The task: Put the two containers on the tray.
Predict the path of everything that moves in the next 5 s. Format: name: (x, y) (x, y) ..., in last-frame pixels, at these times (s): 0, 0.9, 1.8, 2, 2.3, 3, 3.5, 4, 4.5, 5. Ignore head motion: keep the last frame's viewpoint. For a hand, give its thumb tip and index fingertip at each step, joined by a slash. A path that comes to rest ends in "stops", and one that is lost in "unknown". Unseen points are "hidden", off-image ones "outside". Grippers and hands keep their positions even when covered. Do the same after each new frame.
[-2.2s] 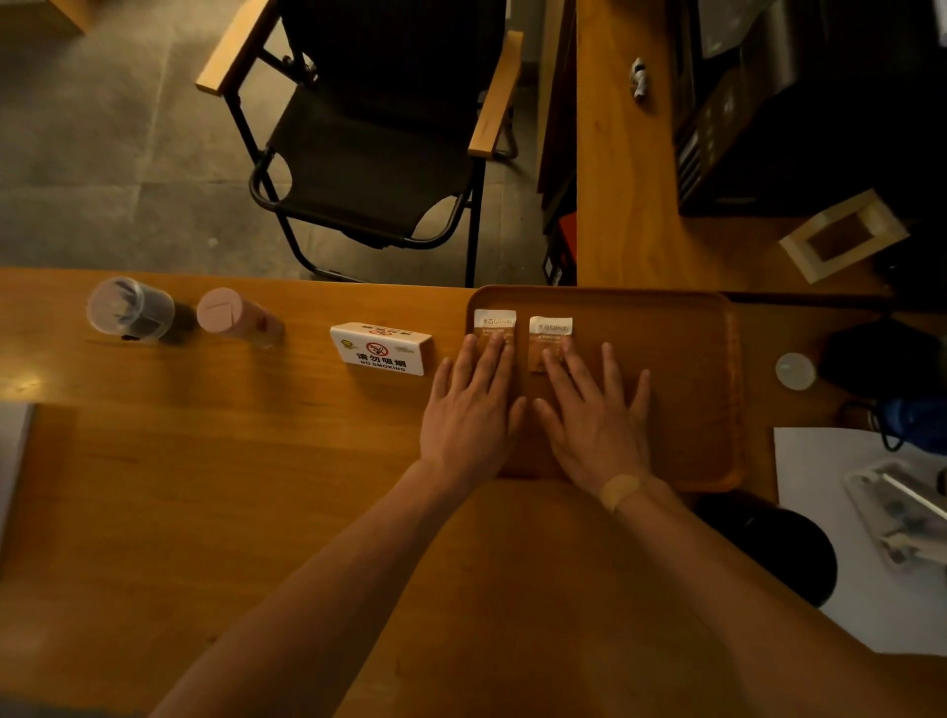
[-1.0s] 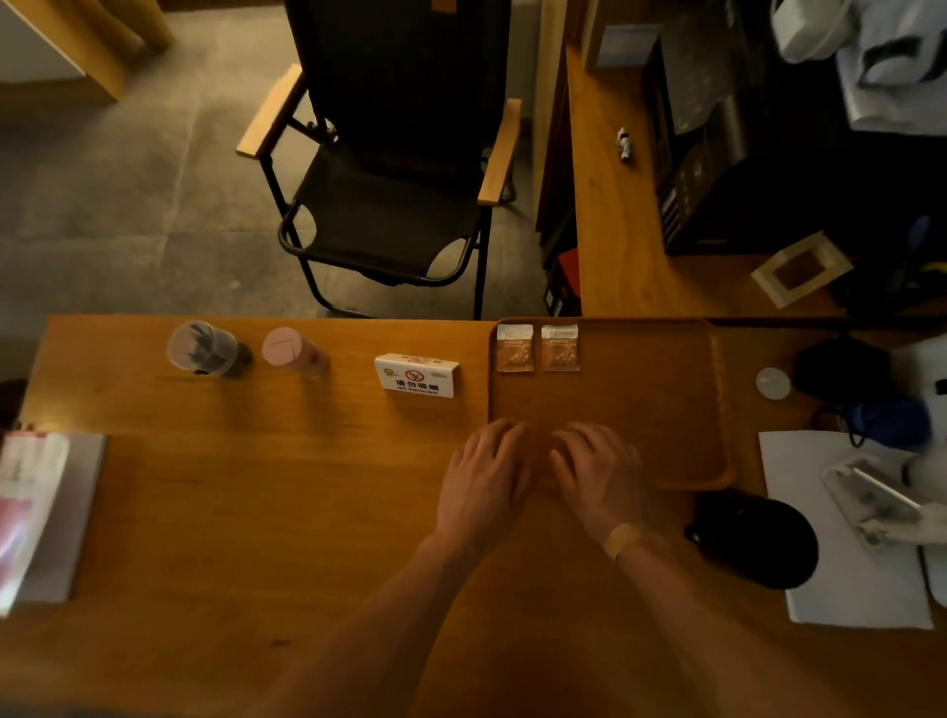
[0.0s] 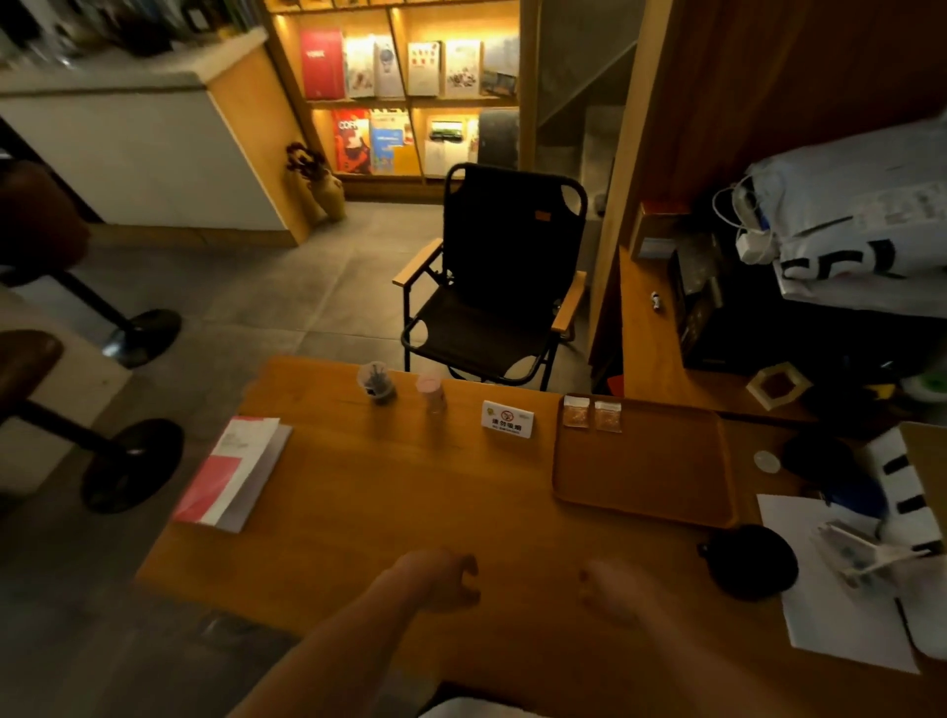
clear round container with dark contents: (376, 382) (376, 382) (376, 382) (376, 382) (379, 383) (370, 411) (400, 449) (527, 543) (608, 582) (603, 528)
pink-lidded container: (431, 389) (431, 389) (431, 389) (432, 391) (434, 393) (413, 434) (465, 483) (618, 609) (703, 667) (699, 591)
left hand: (478, 590)/(473, 567) (352, 538)/(357, 521) (366, 408)/(365, 377) (371, 402)/(373, 363) (376, 404)/(381, 371) (372, 434)/(371, 405) (406, 483)/(409, 437) (531, 587)/(531, 517) (608, 629)/(608, 554) (601, 570)/(602, 503)
right hand: (583, 588)/(583, 580) (458, 539)/(463, 528) (423, 414)/(452, 382) (420, 411)/(443, 377) (423, 403)/(441, 382) (395, 448)/(420, 425) (443, 506)/(474, 469) (578, 625)/(627, 584) (666, 685)/(709, 639) (668, 611)/(704, 572)

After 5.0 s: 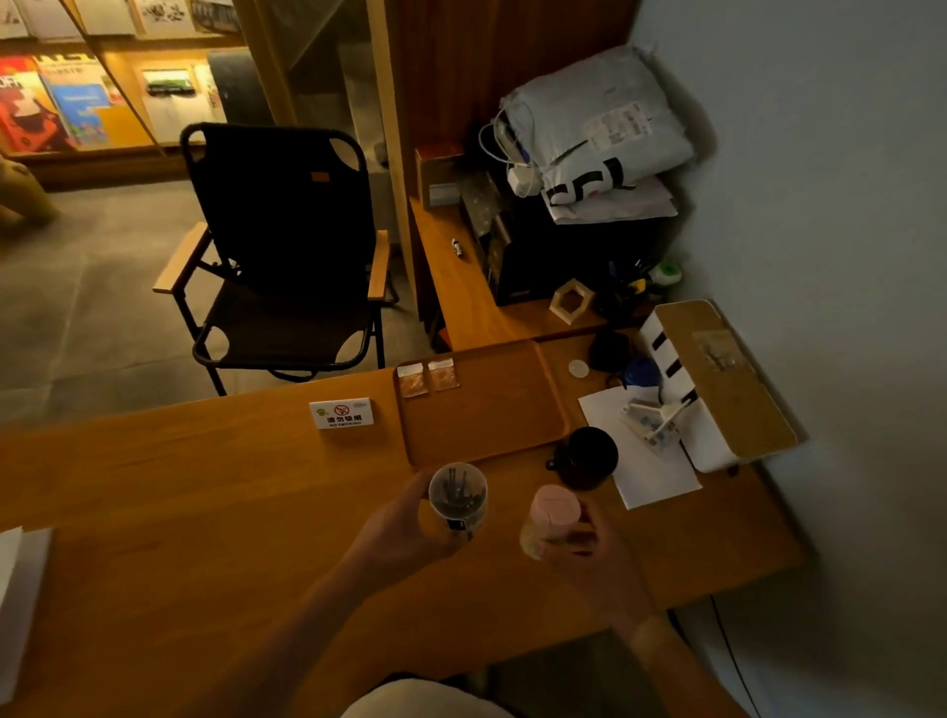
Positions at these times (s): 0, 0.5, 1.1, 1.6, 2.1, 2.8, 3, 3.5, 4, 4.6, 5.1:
clear round container with dark contents: (459, 496) (428, 458) (455, 429) (493, 405) (497, 406) (488, 388) (490, 386) (493, 382) (494, 380) (490, 350) (491, 347)
pink-lidded container: (550, 517) (506, 461) (526, 422) (558, 392) (549, 392) (532, 381) (532, 379) (532, 375) (532, 374) (531, 344) (531, 338)
left hand: (467, 537)/(452, 471) (436, 490)/(421, 440) (466, 456)/(446, 415) (508, 431)/(483, 395) (508, 430)/(486, 396) (493, 409)/(476, 380) (495, 406)/(478, 377) (502, 416)/(473, 371) (514, 435)/(497, 386) (508, 401)/(493, 354) (510, 395)/(495, 351)
right hand: (530, 548)/(550, 496) (487, 487)/(508, 446) (516, 445)/(527, 405) (550, 414)/(553, 378) (543, 408)/(543, 379) (527, 398)/(528, 369) (526, 397)/(529, 367) (537, 406)/(541, 361) (537, 420)/(534, 374) (536, 385)/(532, 342) (535, 378)/(530, 337)

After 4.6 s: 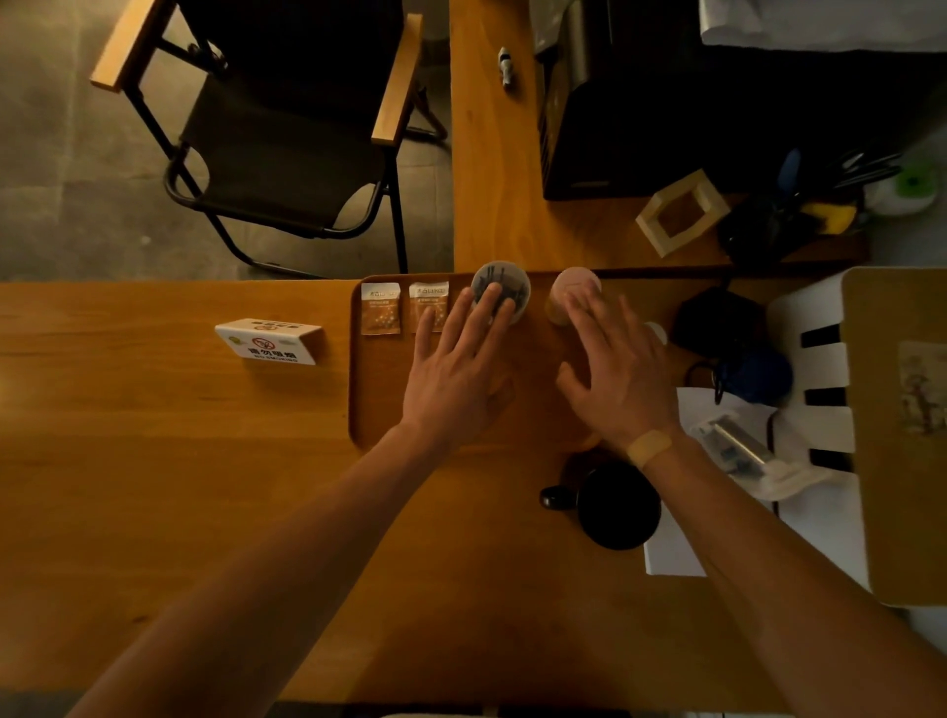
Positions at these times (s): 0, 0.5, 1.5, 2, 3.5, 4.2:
left hand: (511, 382)/(503, 302) (516, 374)/(508, 297) (498, 331)/(463, 261) (505, 319)/(490, 266) (501, 319)/(488, 264) (453, 391)/(446, 361)
right hand: (563, 368)/(576, 294) (566, 354)/(576, 282) (576, 338)/(618, 276) (561, 321)/(583, 287) (558, 317)/(586, 283) (535, 400)/(545, 385)

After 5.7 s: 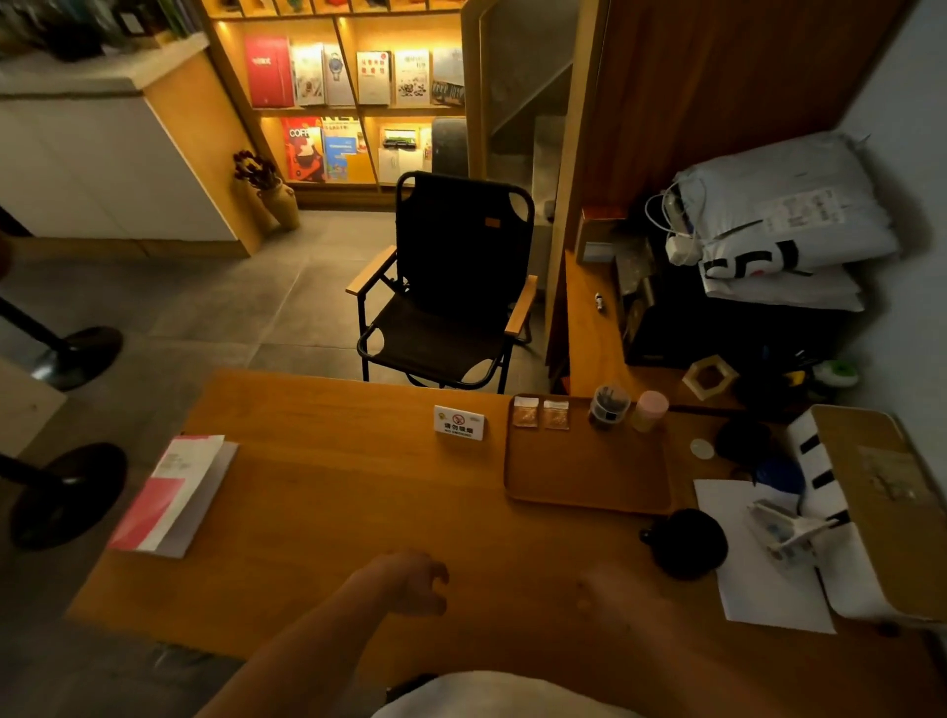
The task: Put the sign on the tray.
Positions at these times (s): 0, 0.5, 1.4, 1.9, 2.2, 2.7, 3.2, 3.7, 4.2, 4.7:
white no-smoking sign: (459, 423) (459, 423) (459, 423) (460, 423) (459, 422) (489, 429) (541, 460) (539, 459) stops
left hand: (442, 596)/(443, 568) (369, 551)/(380, 527) (409, 476)/(411, 446) (437, 428)/(441, 403) (438, 424)/(442, 406) (466, 439)/(468, 419) (514, 463)/(517, 441) (515, 467)/(517, 441) (527, 453)/(529, 442) (523, 453)/(525, 443)

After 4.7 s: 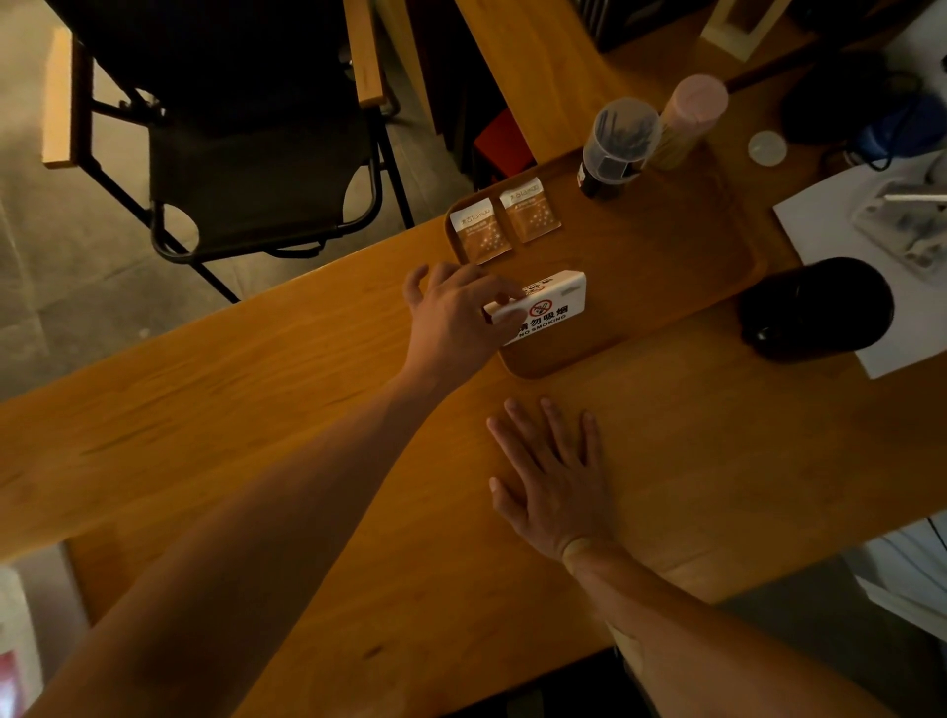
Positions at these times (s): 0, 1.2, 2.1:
left hand: (519, 310)/(512, 289) (473, 346)/(455, 307) (377, 589)/(367, 523)
right hand: (495, 474)/(499, 413) (495, 475)/(498, 414) (485, 525)/(477, 474)

